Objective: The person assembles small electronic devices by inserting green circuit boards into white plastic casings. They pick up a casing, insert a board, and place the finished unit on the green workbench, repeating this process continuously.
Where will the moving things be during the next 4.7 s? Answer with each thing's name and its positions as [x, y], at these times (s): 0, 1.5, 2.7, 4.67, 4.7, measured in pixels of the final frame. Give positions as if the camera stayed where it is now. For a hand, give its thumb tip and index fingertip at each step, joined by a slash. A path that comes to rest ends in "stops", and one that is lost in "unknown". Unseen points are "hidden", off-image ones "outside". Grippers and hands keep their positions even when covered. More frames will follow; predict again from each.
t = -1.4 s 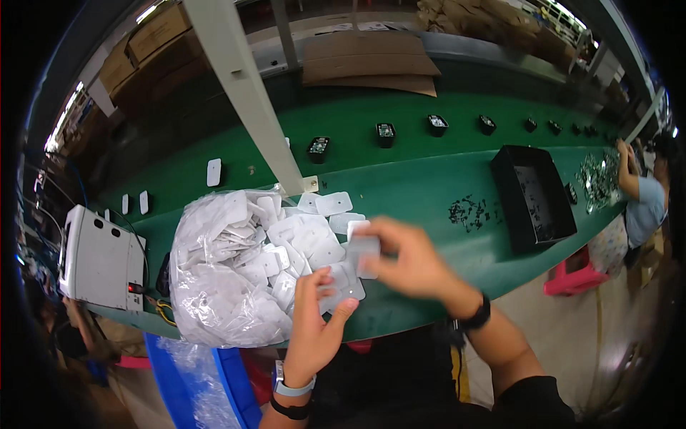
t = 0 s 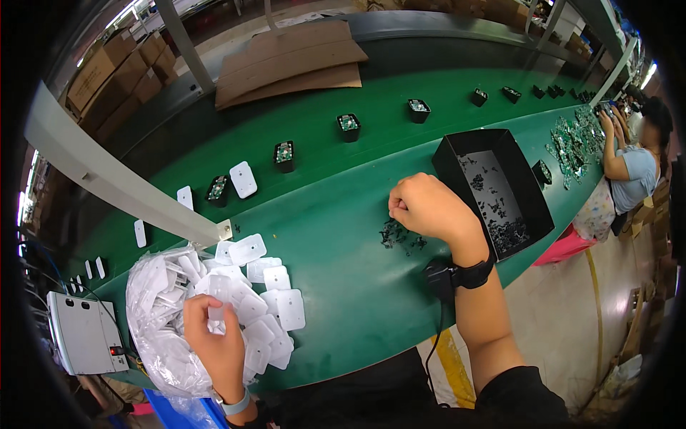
white plastic cover: [219, 300] [308, 318] [303, 310] [247, 399] [246, 400]
tiny black plastic button: hidden hidden [310, 304] [250, 399] [248, 401]
left hand: [229, 312]/[218, 310] [308, 332]/[292, 313] [310, 323]/[293, 302] [245, 404]/[243, 395] [244, 405]/[242, 396]
right hand: [400, 209]/[401, 207] [412, 216]/[412, 216] [319, 301]/[319, 287] [189, 205]/[190, 197] [194, 201]/[195, 192]

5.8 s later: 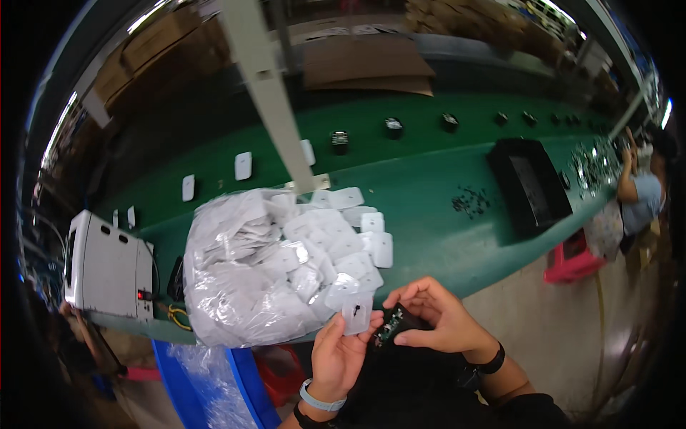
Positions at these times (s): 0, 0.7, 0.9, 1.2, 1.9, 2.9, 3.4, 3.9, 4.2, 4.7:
white plastic cover: [357, 313] [400, 308] [398, 306] [394, 306] [395, 317] [386, 339] [383, 314] [399, 132] [401, 131] [431, 117]
black casing with green circuit board: [394, 326] [418, 308] [412, 307] [409, 305] [411, 315] [402, 336] [392, 304] [410, 129] [418, 126] [436, 119]
left hand: [336, 317]/[360, 299] [384, 332]/[379, 305] [384, 332]/[377, 306] [382, 332]/[377, 307] [388, 344]/[381, 318] [389, 363]/[378, 340] [383, 331]/[371, 310] [356, 304]/[348, 293] [318, 293]/[315, 280] [281, 274]/[278, 250]
right hand: [399, 340]/[402, 303] [403, 324]/[404, 300] [401, 322]/[402, 299] [399, 320]/[400, 299] [402, 332]/[402, 312] [399, 357]/[399, 338] [392, 329]/[390, 298] [400, 134]/[398, 121] [406, 134]/[408, 123] [465, 183]/[463, 185]

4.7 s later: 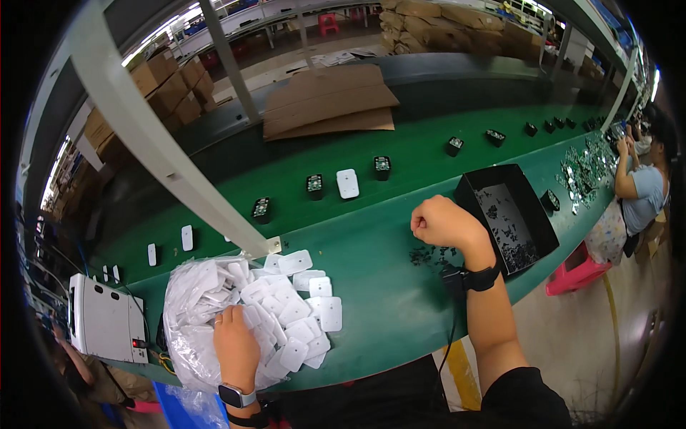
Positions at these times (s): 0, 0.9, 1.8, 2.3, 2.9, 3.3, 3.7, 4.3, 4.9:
white plastic cover: [250, 317] [287, 327] [317, 329] [325, 317] [328, 322] [329, 325] [328, 319] [325, 315] [319, 354]
tiny black plastic button: hidden hidden hidden [336, 301] [326, 318] [328, 317] [325, 314] [326, 316] [323, 352]
left hand: [244, 332]/[240, 311] [268, 330]/[269, 303] [304, 333]/[300, 303] [321, 326]/[305, 294] [327, 331]/[312, 302] [313, 327]/[323, 307] [303, 320]/[321, 316] [324, 322]/[324, 312] [319, 359]/[322, 354]
right hand: [423, 229]/[422, 231] [425, 231]/[422, 232] [377, 259]/[378, 254] [341, 302]/[345, 297] [336, 320]/[340, 313] [339, 319]/[339, 309] [331, 314]/[321, 307] [330, 318]/[318, 298] [281, 219]/[279, 212]

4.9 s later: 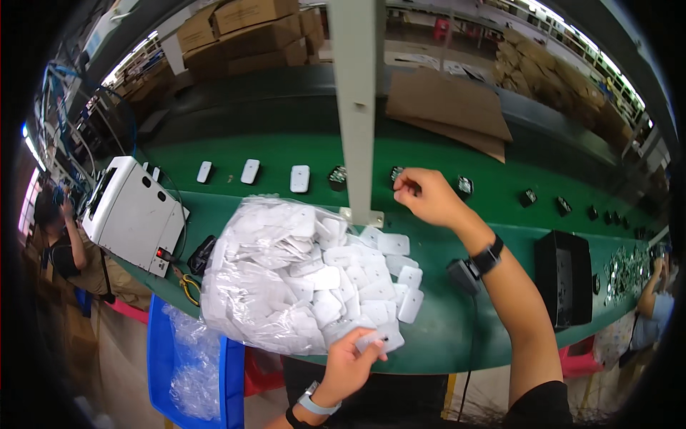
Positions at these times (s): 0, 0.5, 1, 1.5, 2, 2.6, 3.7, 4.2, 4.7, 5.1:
white plastic cover: [379, 340] [339, 345] [383, 306] [400, 294] [402, 280] [398, 283] [404, 294] [404, 307] [398, 314] [404, 302]
black casing with green circuit board: [339, 177] [345, 183] [458, 224] [440, 279] [425, 278] [419, 282] [414, 295] [415, 307] [408, 314] [412, 291]
tiny black plastic button: [385, 339] [347, 346] [382, 305] [396, 291] hidden hidden hidden hidden hidden hidden
left hand: [379, 344]/[381, 341] [342, 351]/[345, 340] [379, 312]/[392, 303] [383, 296]/[394, 274] [396, 294]/[393, 274] [394, 297]/[388, 278] [400, 315]/[397, 295] [401, 327]/[397, 306] [395, 333]/[395, 315] [395, 315]/[402, 298]
right hand: [400, 199]/[400, 192] [355, 189]/[334, 176] [448, 249]/[448, 206] [449, 273]/[436, 256] [425, 290]/[431, 270] [419, 291]/[425, 273] [414, 310]/[415, 287] [414, 323]/[417, 301] [412, 328]/[413, 309] [410, 317]/[414, 290]

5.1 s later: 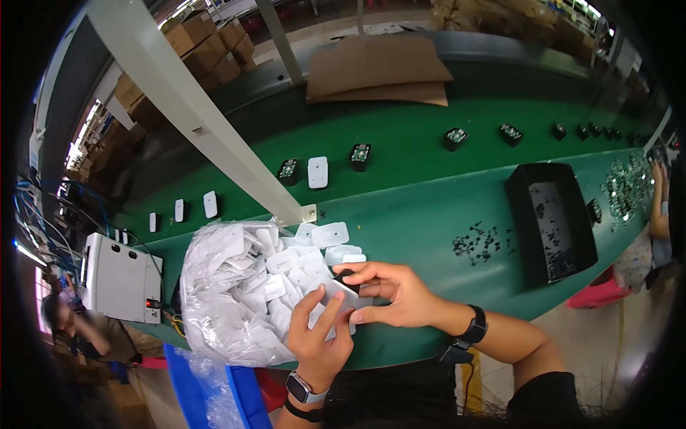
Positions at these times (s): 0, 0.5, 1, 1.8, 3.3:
white plastic cover: [339, 298] [405, 163] [394, 163] stops
black casing with green circuit board: [347, 284] [415, 158] [395, 168] stops
left hand: [343, 311]/[337, 294] [305, 313]/[293, 293] [292, 317]/[288, 293] [260, 323]/[258, 299] [445, 383]/[461, 371]
right hand: [356, 311]/[348, 282] [413, 165]/[410, 148] [455, 182]/[455, 182] [472, 233]/[471, 233] [395, 253]/[396, 249]

